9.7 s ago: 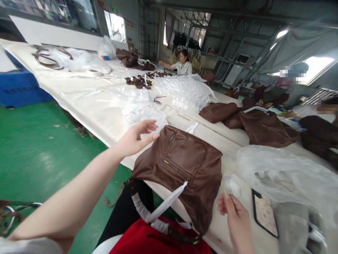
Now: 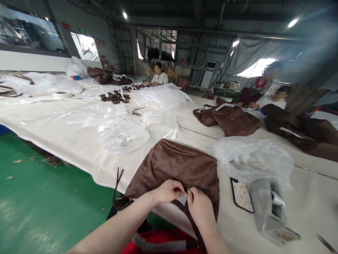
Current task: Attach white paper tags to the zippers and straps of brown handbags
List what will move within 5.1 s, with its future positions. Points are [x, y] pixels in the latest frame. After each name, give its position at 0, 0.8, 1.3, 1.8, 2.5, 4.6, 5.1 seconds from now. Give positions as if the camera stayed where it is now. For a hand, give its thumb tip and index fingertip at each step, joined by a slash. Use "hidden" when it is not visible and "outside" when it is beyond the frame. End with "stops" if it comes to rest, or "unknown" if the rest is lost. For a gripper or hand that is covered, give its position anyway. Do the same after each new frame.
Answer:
small white paper tag: [183, 198] [186, 188] stops
left hand: [183, 195]/[184, 197] [188, 190]/[190, 194] [187, 191]/[189, 195] [186, 191]/[189, 193] [183, 199]/[190, 189] [191, 192]/[187, 194] [191, 194]/[187, 194]
right hand: [192, 192]/[190, 198] [191, 199]/[186, 197] [189, 192]/[188, 195] [193, 189]/[188, 192] [191, 189]/[189, 195] unknown

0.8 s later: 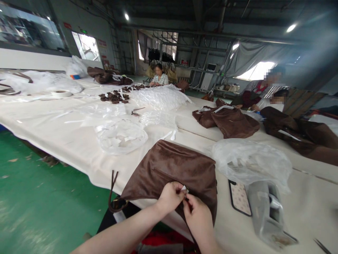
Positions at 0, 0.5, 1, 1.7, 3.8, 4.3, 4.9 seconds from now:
left hand: [185, 192]/[187, 195] [184, 193]/[186, 196] [183, 193]/[187, 194] [180, 201]/[187, 191] [188, 194]/[184, 196] stops
right hand: [188, 201]/[184, 198] [186, 194]/[185, 197] [190, 191]/[186, 194] [188, 191]/[187, 197] unknown

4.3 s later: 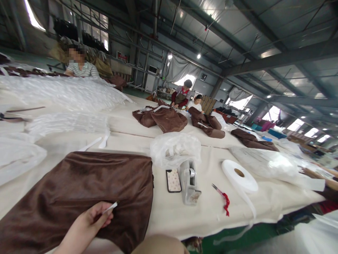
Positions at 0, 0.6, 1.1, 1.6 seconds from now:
piece of clear tape: hidden [190, 170] [197, 189] [188, 204]

